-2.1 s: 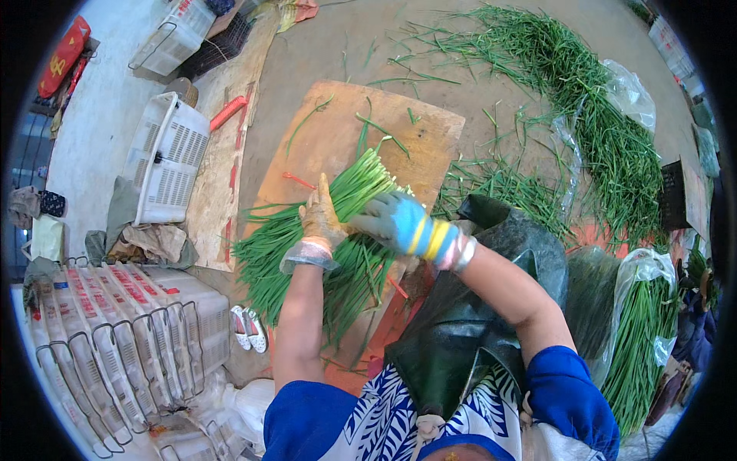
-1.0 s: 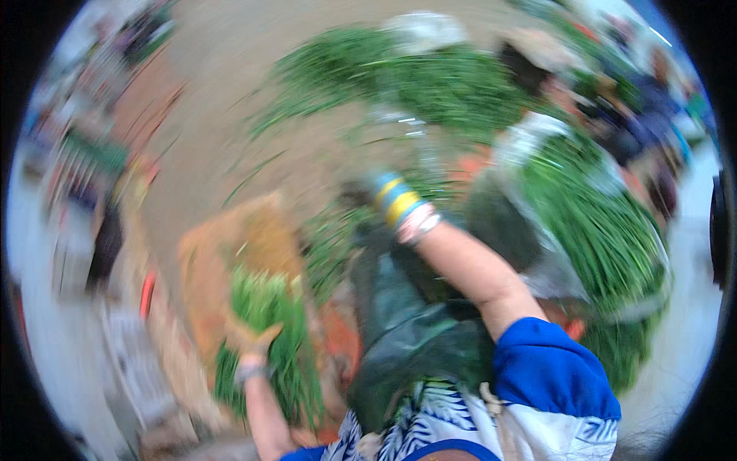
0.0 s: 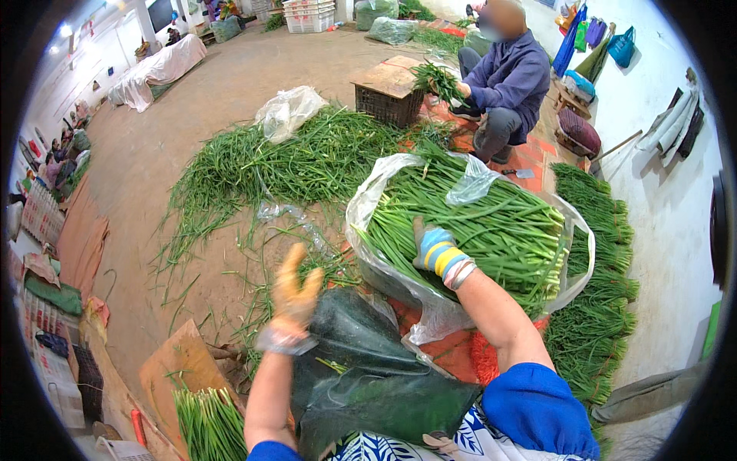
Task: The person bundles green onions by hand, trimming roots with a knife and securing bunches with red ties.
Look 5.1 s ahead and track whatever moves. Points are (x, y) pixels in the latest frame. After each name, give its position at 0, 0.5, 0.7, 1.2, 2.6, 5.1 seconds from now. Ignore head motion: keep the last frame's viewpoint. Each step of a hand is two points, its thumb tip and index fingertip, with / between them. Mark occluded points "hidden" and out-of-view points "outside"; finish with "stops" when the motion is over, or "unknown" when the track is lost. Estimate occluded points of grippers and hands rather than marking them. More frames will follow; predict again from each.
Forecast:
handful of green onions: hidden (417, 218) (411, 238) (439, 257) (443, 249) (210, 315)
left hand: (318, 273)/(300, 248) (396, 224)/(377, 201) (393, 223)/(383, 206) (405, 227)/(375, 208) (397, 227)/(365, 206) (240, 348)/(247, 323)
right hand: (418, 260)/(422, 218) (441, 265)/(451, 225) (432, 280)/(437, 236) (378, 200)/(393, 156) (421, 199)/(419, 185) (250, 271)/(245, 256)

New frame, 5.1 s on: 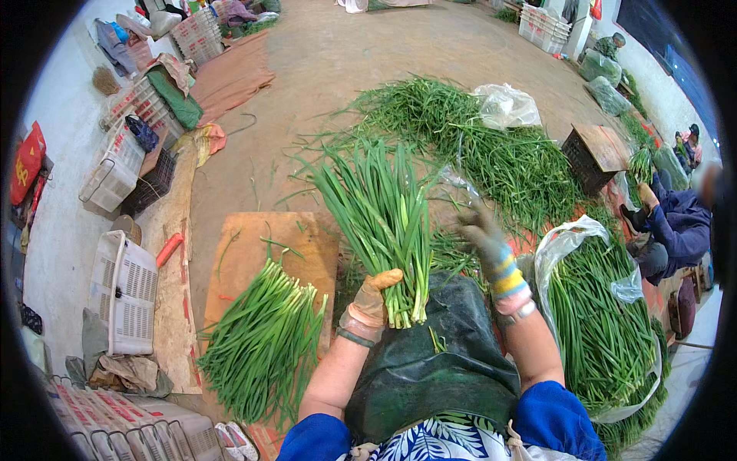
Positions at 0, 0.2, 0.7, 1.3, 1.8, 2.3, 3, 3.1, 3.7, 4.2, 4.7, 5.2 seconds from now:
handful of green onions: (386, 230) (365, 210) (253, 183) (252, 186) (239, 168) (283, 155) (291, 173) (266, 185) (275, 215) (258, 221) (286, 223) (333, 217)
left hand: (396, 280)/(415, 262) (389, 279)/(386, 248) (281, 229)/(279, 205) (263, 159)/(257, 150) (184, 106)/(189, 95) (248, 77)/(253, 66) (255, 79)/(263, 63) (220, 90)/(232, 71) (200, 116)/(229, 75) (163, 110)/(204, 65) (196, 101)/(239, 67) (279, 1)/(261, 13)
right hand: (469, 225)/(462, 207) (394, 188)/(378, 186) (261, 233)/(255, 210) (284, 246)/(288, 184) (400, 240)/(400, 233) (390, 206)/(389, 190) (397, 189)/(383, 181) (429, 196)/(419, 199) (390, 218)/(369, 214) (384, 245)/(375, 166) (387, 282)/(373, 272) (328, 214)/(277, 211)

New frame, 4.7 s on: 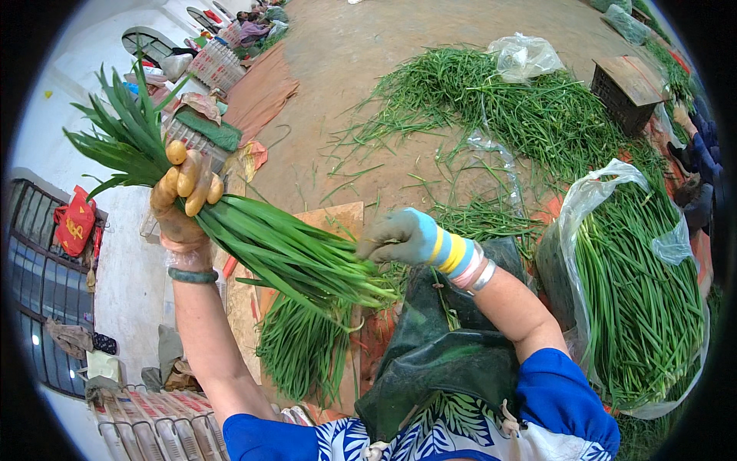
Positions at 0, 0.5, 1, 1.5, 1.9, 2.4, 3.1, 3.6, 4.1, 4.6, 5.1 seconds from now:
handful of green onions: (242, 228) (248, 222) (261, 172) (316, 164) (369, 255) (377, 268) (383, 281) (372, 280) stops
left hand: (165, 175)/(180, 146) (166, 116)/(153, 139) (185, 105)/(206, 74) (247, 88)/(264, 60) (284, 269)/(297, 271) (313, 302)/(328, 289) (304, 294)/(312, 299) (299, 296)/(290, 289) (297, 302)/(294, 295) (299, 300)/(290, 291) (300, 301)/(296, 293)
right hand: (377, 261)/(363, 253) (292, 213)/(264, 216) (414, 269)/(403, 256) (448, 192)/(438, 195) (482, 226)/(469, 225) (430, 288)/(427, 287) (432, 276)/(424, 266) (505, 230)/(515, 203) (494, 243)/(487, 242) (423, 279)/(429, 268) (446, 288)/(442, 268)

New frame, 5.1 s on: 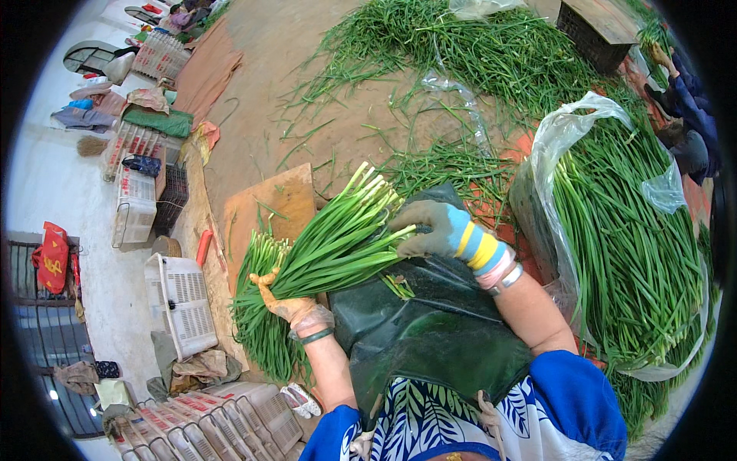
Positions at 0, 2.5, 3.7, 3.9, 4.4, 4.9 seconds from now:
handful of green onions: (329, 248) (317, 272) (277, 291) (279, 286) (248, 307) (173, 236)
left hand: (259, 282)/(254, 274) (243, 290)/(232, 282) (178, 304)/(177, 311) (163, 295)/(173, 313) (136, 341)/(124, 344) (78, 189)/(68, 145)
right hand: (404, 249)/(397, 226) (459, 168)/(453, 175) (441, 205)/(445, 172) (384, 244)/(368, 215) (438, 198)/(437, 157) (373, 282)/(337, 239)

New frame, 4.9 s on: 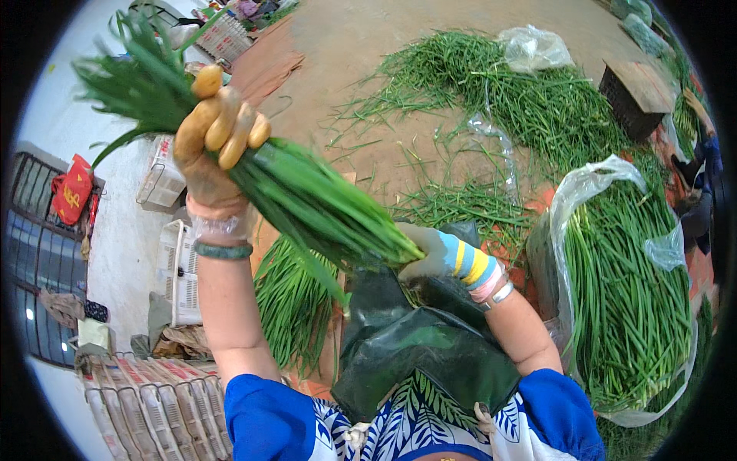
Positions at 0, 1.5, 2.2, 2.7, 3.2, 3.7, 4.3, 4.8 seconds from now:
handful of green onions: (276, 179) (353, 209) (348, 225) (362, 176) (382, 196) (254, 283) (281, 277) (277, 278)
left hand: (198, 110)/(208, 69) (364, 265)/(354, 237) (364, 268)/(382, 256) (387, 242)/(378, 224) (400, 261)/(352, 230) (309, 275)/(298, 260) (325, 269)/(284, 240) (334, 294)/(285, 253)
right hand: (402, 279)/(380, 236) (350, 182)/(343, 186) (357, 240)/(379, 207) (413, 216)/(425, 201) (375, 254)/(373, 232) (289, 260)/(266, 247) (349, 252)/(342, 248) (336, 261)/(337, 259)

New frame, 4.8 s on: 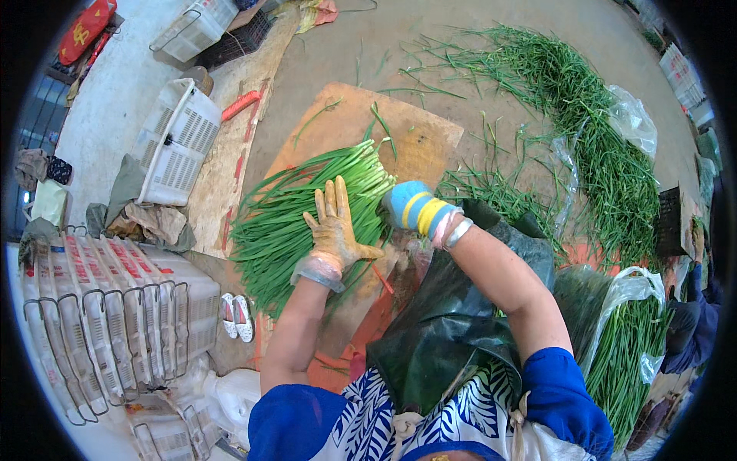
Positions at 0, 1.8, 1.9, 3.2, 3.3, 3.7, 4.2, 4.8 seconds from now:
large bundle of trimmed green onions: (304, 230) (304, 230) (304, 230) (304, 230) (304, 230) (304, 230) (304, 230) (335, 214)
red tie: (382, 278) hidden hidden (344, 215) (344, 214) (348, 227) (360, 222) (344, 205)
left hand: (378, 255)/(337, 180) (367, 239)/(342, 177) (365, 241)/(341, 178) (314, 186)/(303, 189) (306, 174)/(300, 185) (314, 182)/(310, 183) (320, 169)/(321, 165) (338, 177)/(341, 177)
right hand: (394, 215)/(394, 212) (395, 255)/(386, 248) (386, 257)/(381, 248) (355, 225)/(358, 227) (354, 226)/(357, 227) (356, 236)/(358, 236) (369, 233)/(373, 240) (351, 219)/(355, 220)

